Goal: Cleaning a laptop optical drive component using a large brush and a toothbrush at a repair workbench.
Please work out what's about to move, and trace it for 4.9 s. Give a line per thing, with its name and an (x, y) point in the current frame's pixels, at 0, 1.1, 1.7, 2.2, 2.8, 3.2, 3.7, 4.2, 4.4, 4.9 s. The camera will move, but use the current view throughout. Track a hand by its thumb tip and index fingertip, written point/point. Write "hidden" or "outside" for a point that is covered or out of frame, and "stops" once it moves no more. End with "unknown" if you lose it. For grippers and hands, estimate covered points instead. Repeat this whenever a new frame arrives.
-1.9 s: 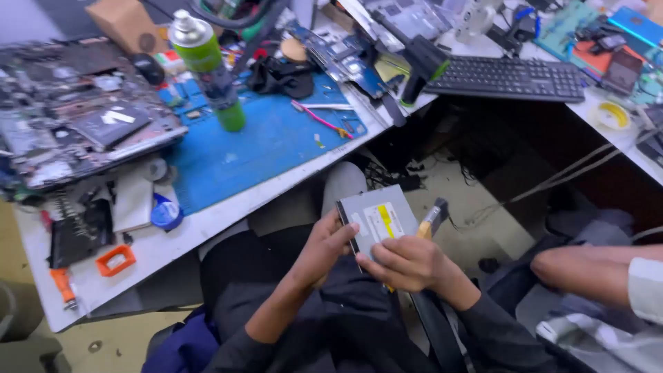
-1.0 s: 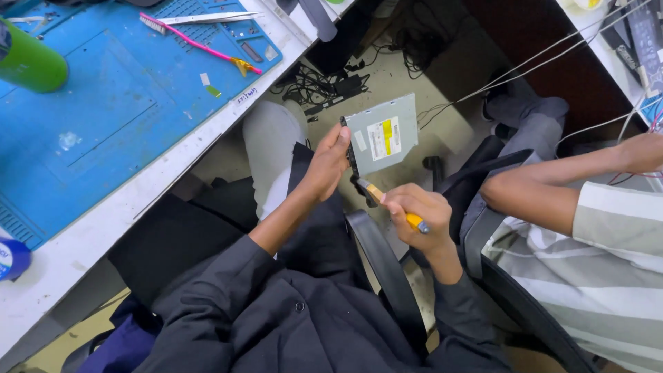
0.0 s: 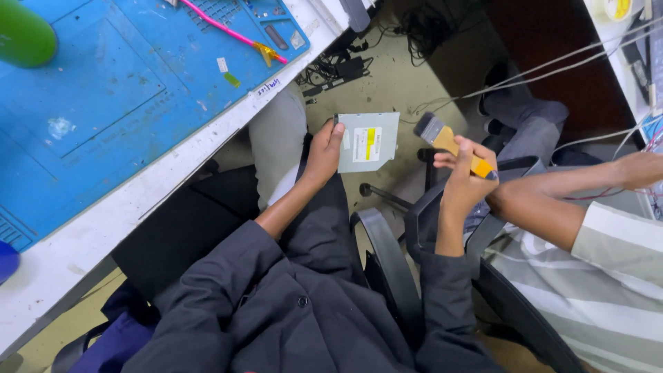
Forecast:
grey laptop optical drive: (367, 142) (363, 139) (372, 125) (361, 145) (346, 133) (347, 144) stops
large wooden paintbrush with yellow tip: (454, 146) (432, 145) (434, 145) (450, 150) (433, 159) (420, 139) (424, 143) (452, 167) (440, 166) (425, 142)
left hand: (339, 125)/(350, 122) (334, 124)/(344, 126) (347, 136)/(356, 130) (334, 124)/(339, 114) (343, 110)/(343, 123) (344, 114)/(348, 125) (342, 117)/(350, 122) (340, 115)/(345, 135) stops
right hand: (464, 141)/(458, 145) (441, 142)/(433, 144) (440, 144)/(435, 150) (472, 152)/(468, 153) (449, 172)/(456, 159) (435, 146)/(438, 134) (441, 159)/(446, 143) (486, 175)/(486, 158) (468, 170)/(469, 156) (435, 156)/(447, 145)

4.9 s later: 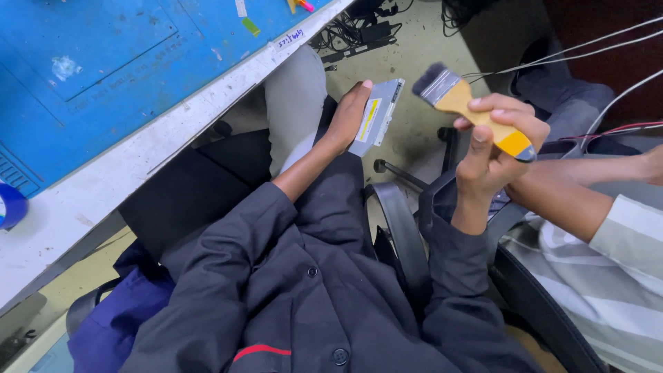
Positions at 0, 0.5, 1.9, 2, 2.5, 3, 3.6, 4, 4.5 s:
grey laptop optical drive: (377, 115) (378, 99) (380, 122) (380, 120) (368, 103) (377, 120) (369, 109) stops
large wooden paintbrush with yellow tip: (472, 111) (461, 143) (230, 17) stops
pink toothbrush: (300, 4) (300, 4) (300, 4) outside (419, 58) outside outside outside outside
left hand: (368, 81)/(369, 103) (373, 83)/(388, 94) (378, 89)/(390, 105) (377, 89)/(388, 103) (364, 91)/(380, 103) (376, 98)/(387, 117) (368, 87)/(383, 107) stops
right hand: (485, 127)/(499, 115) (489, 173)/(493, 147) outside outside (353, 74)/(363, 70) outside unknown

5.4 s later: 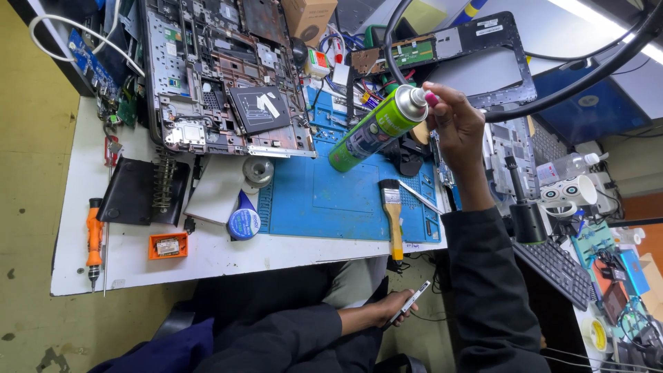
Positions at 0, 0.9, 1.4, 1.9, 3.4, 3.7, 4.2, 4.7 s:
grey laptop optical drive: (411, 301) (410, 304) (410, 304) (409, 305) (393, 310) (403, 306) (420, 308) (422, 310)
pink toothbrush: (432, 102) (428, 105) (428, 105) (426, 105) (489, 334) (480, 338) (455, 324) (457, 330)
left hand: (412, 288)/(416, 310) (411, 291)/(416, 311) (412, 290)/(416, 311) (411, 291)/(416, 312) (407, 302)/(412, 316) (415, 291)/(417, 305) (426, 281)/(416, 299) (427, 281)/(417, 300)
right hand: (437, 106)/(427, 89) (432, 107)/(423, 93) (431, 107)/(424, 92) (429, 109)/(424, 92) (500, 328)/(491, 325) (487, 337)/(479, 335) (453, 324)/(450, 319) (448, 320)/(445, 327)

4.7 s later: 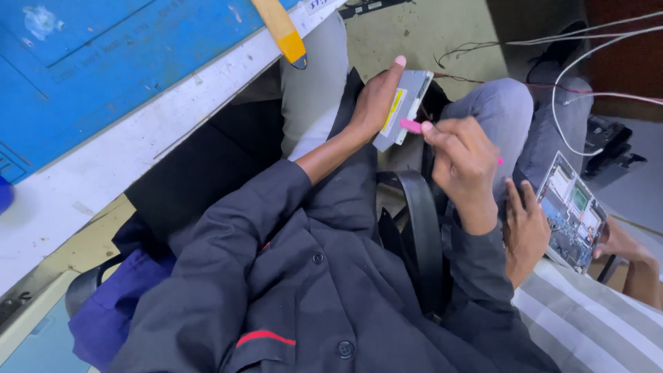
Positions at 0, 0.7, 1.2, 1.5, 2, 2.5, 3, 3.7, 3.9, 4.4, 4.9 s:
grey laptop optical drive: (404, 108) (406, 77) (399, 63) (397, 60) (399, 56) (399, 57) (397, 58) (405, 59) (404, 57) (412, 63) (407, 60)
pink toothbrush: (445, 140) (440, 129) (432, 132) (425, 154) (443, 113) (430, 98) (432, 96) (441, 92) (436, 84) (440, 92) (441, 109)
left hand: (400, 58)/(394, 94) (376, 28)/(390, 57) (366, 17)/(379, 45) (362, 17)/(376, 40) (364, 15)/(372, 46) (366, 12)/(369, 48) (358, 19)/(367, 44) (369, 16)/(376, 44) (366, 13)/(374, 45) (374, 17)/(386, 46) (368, 13)/(382, 41)
right hand: (432, 127)/(430, 138) (439, 132)/(445, 112) (425, 149)/(435, 133) (438, 126)/(432, 116) (439, 129)/(449, 112) (441, 117)/(436, 97) (444, 118)/(436, 97) (454, 114)/(442, 93) (451, 108)/(437, 86) (451, 113)/(441, 93) (457, 133)/(443, 111)

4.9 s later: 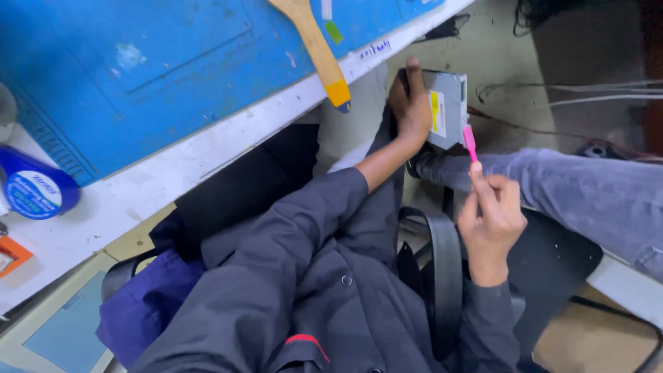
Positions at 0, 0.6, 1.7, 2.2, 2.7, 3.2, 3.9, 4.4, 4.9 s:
grey laptop optical drive: (444, 108) (444, 108) (436, 198) (439, 175) (439, 178) (440, 183) (451, 177) (433, 179) (413, 166)
pink toothbrush: (474, 161) (477, 158) (485, 182) (450, 198) (467, 188) (460, 202) (496, 211) (451, 198) (435, 191)
left hand: (411, 63)/(422, 87) (409, 58)/(416, 80) (407, 254)/(483, 159) (439, 234)/(482, 148) (446, 228)/(479, 151) (445, 237)/(483, 155) (466, 223)/(492, 137) (453, 218)/(467, 140) (434, 202)/(439, 131)
right hand: (489, 186)/(476, 164) (490, 183)/(479, 163) (465, 189)/(464, 176) (463, 210)/(453, 195) (488, 196)/(466, 187) (475, 218)/(463, 203) (500, 228)/(502, 208) (469, 220)/(453, 201) (457, 219)/(436, 196)

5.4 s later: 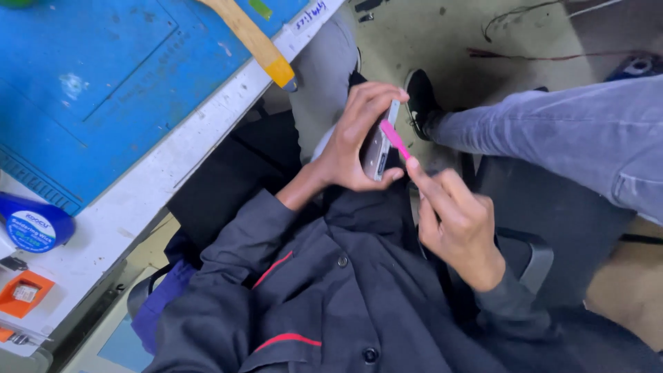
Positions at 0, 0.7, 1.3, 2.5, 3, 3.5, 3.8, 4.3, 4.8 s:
grey laptop optical drive: (379, 142) (384, 145) (381, 163) (387, 169) (389, 176) (391, 179) (393, 177) (393, 178) (390, 186)
pink toothbrush: (408, 156) (412, 166) (421, 179) (443, 153) (436, 160) (439, 162) (435, 167) (442, 163) (485, 169)
left hand: (407, 176)/(403, 99) (405, 181)/(404, 105) (400, 201)/(411, 123) (388, 209)/(422, 140) (385, 210)/(424, 153) (386, 213)/(426, 158) (388, 213)/(430, 155) (394, 211)/(426, 159) (389, 228)/(430, 157)
right hand: (431, 184)/(404, 164) (434, 192)/(409, 172) (451, 199)/(424, 184) (474, 144)/(446, 147) (470, 142)/(438, 152) (469, 145)/(439, 153) (469, 151)/(438, 159) (472, 148)/(444, 153) (501, 160)/(488, 157)

